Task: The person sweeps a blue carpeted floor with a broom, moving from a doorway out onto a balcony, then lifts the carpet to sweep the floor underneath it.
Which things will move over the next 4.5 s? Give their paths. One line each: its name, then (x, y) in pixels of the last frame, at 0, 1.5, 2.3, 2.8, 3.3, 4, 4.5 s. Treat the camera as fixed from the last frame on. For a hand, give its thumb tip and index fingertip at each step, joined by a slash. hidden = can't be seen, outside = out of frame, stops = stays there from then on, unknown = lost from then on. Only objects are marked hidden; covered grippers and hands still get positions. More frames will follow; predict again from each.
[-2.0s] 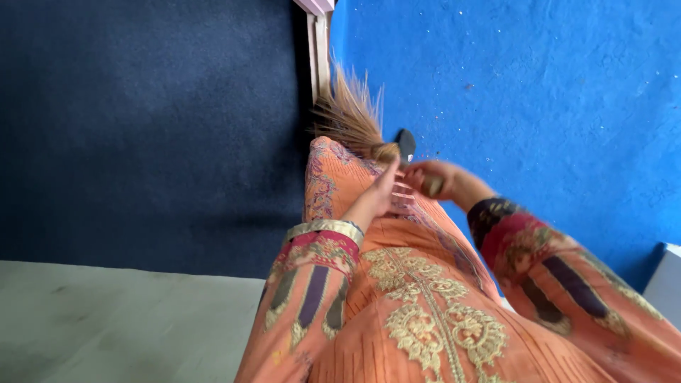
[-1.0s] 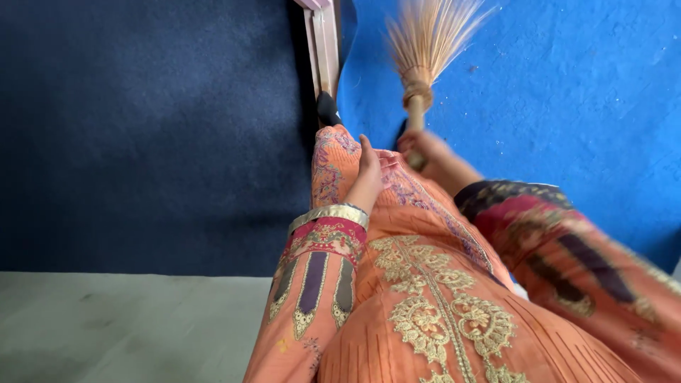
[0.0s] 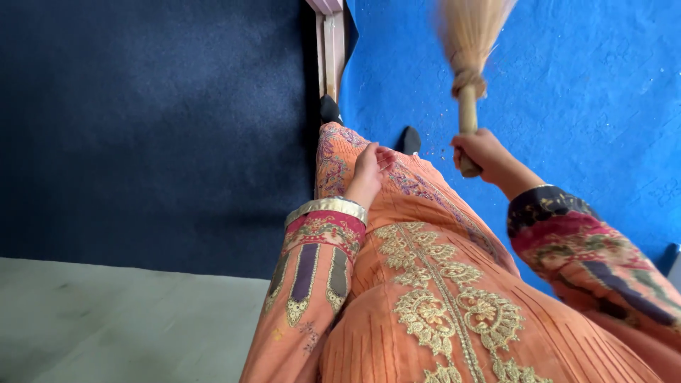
straw broom with wooden handle: (468, 64) (439, 78) (347, 53) (408, 19) outside outside (377, 11)
left hand: (376, 143)/(385, 149) (366, 115)/(372, 120) (384, 88)/(384, 104) (380, 85)/(376, 97) (403, 55)/(400, 60) (407, 43)/(401, 50) (389, 37)/(377, 52)
right hand: (453, 141)/(457, 148) (437, 84)/(443, 91) (372, 93)/(371, 99) (369, 90)/(365, 98) (383, 40)/(386, 45) (392, 43)/(391, 49) (383, 40)/(380, 44)

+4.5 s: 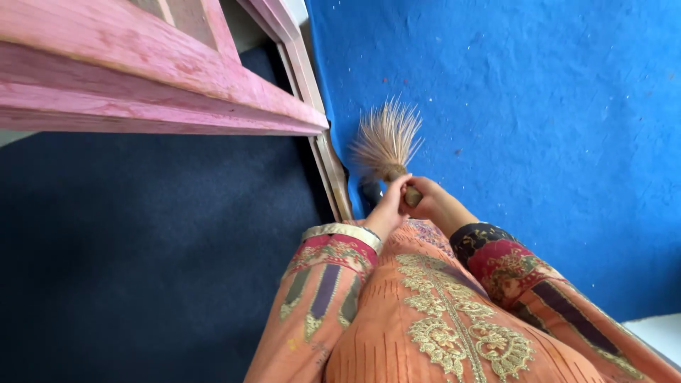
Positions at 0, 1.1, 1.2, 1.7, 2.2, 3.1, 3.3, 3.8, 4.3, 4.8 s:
straw broom with wooden handle: (392, 157) (421, 141) (427, 133) (364, 153) (459, 83) (424, 122) (367, 173) (454, 110) (415, 119) (503, 101)
left hand: (408, 174)/(401, 187) (350, 166)/(371, 170) (343, 166)/(365, 170) (323, 173)/(345, 178) (335, 170)/(353, 175) (353, 194)/(367, 200) (381, 192)/(393, 211) (368, 194)/(377, 200) (363, 200)/(366, 206) (371, 193)/(376, 198)
right hand: (404, 177)/(402, 182) (402, 151)/(405, 157) (395, 150)/(398, 157) (376, 205)/(375, 210) (415, 155)/(419, 157) (413, 199)/(419, 198) (399, 203)/(398, 208) (428, 180)/(439, 177) (447, 153)/(450, 156) (479, 137)/(482, 140)

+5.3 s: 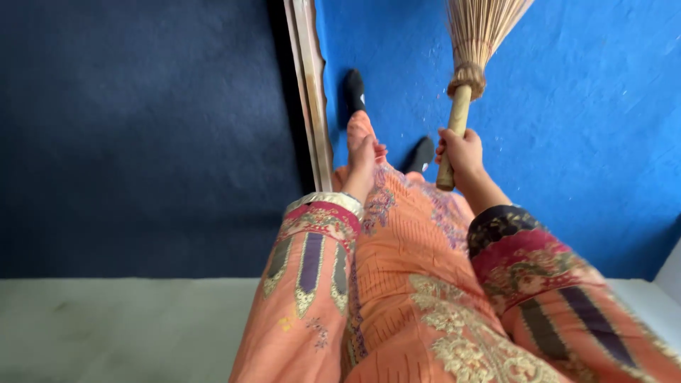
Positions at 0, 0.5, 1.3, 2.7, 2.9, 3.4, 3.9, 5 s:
straw broom with wooden handle: (469, 66) (460, 150) (414, 264) (463, 203) (514, 199) (446, 186) (448, 175) (408, 153)
left hand: (369, 136)/(374, 141) (445, 203)/(461, 206) (450, 243)/(456, 251) (505, 241)/(503, 245) (521, 262)/(519, 253) (493, 210)/(492, 211) (460, 255)/(455, 251) (434, 194)/(432, 210)
right hand: (442, 128)/(447, 133) (454, 216)/(461, 210) (450, 273)/(455, 277) (494, 259)/(498, 264) (499, 279)/(503, 275) (490, 228)/(495, 231) (429, 273)/(429, 275) (429, 216)/(431, 220)

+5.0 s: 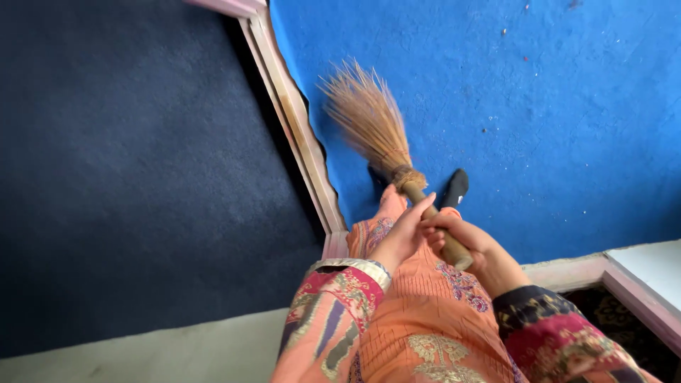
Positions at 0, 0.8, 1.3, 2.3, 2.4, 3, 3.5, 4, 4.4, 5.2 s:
straw broom with wooden handle: (394, 160) (561, 13) outside outside (519, 0) (507, 158) (435, 191) (418, 190) (473, 154) (463, 143)
left hand: (430, 196)/(433, 213) (414, 38)/(435, 47) outside outside outside (421, 213)/(415, 212) (402, 140)/(396, 158) (331, 224)/(337, 205) (418, 142)/(405, 140) (413, 118)/(407, 122)
right hand: (427, 222)/(430, 226) (562, 21)/(577, 29) outside (478, 37)/(470, 45) (454, 52)/(448, 61) (395, 201)/(389, 202) (399, 141)/(394, 135) (317, 213)/(318, 209) (414, 127)/(408, 123) (410, 121)/(406, 113)

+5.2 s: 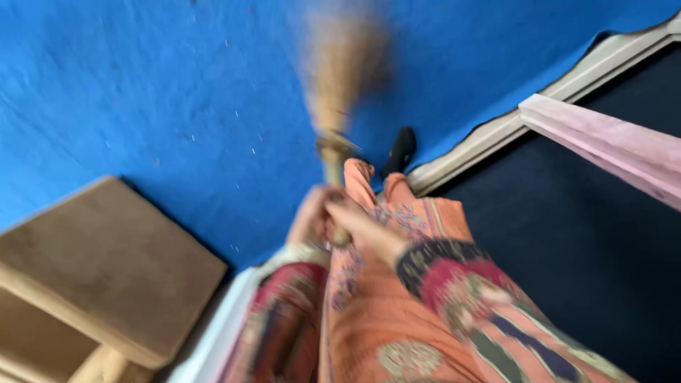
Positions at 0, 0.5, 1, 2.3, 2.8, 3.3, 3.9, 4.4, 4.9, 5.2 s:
straw broom with wooden handle: (334, 121) (490, 113) (292, 51) outside outside outside outside outside outside outside
left hand: (328, 189)/(335, 190) (492, 224)/(483, 227) (389, 110)/(391, 124) (617, 15)/(612, 28) outside outside outside outside outside outside
right hand: (327, 203)/(323, 209) (461, 236)/(458, 234) (382, 133)/(378, 143) (575, 23)/(567, 32) outside outside outside outside outside outside

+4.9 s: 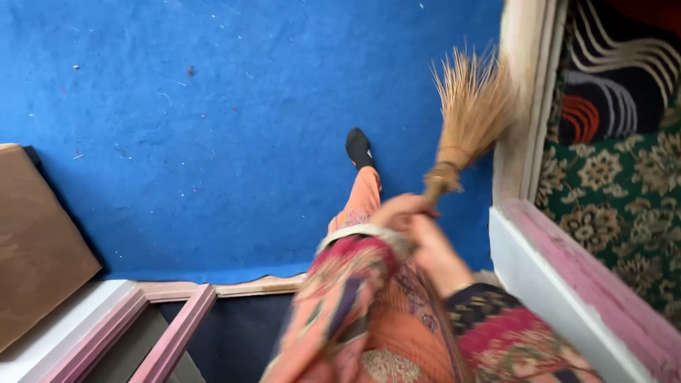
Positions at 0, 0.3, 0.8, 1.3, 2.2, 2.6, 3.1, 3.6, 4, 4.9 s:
straw broom with wooden handle: (455, 151) (273, 102) (462, 75) (360, 31) outside outside outside outside outside outside
left hand: (423, 217)/(432, 214) (324, 172)/(324, 181) (454, 144)/(444, 143) (476, 110)/(453, 104) (556, 91)/(549, 99) (526, 43)/(511, 59) (511, 1)/(509, 15) outside outside outside
right hand: (400, 218)/(397, 220) (316, 204)/(316, 209) (421, 151)/(414, 151) (484, 146)/(472, 146) (544, 122)/(548, 138) (537, 66)/(514, 69) (486, 33)/(487, 42) outside (612, 10)/(602, 6) (423, 4)/(427, 5)

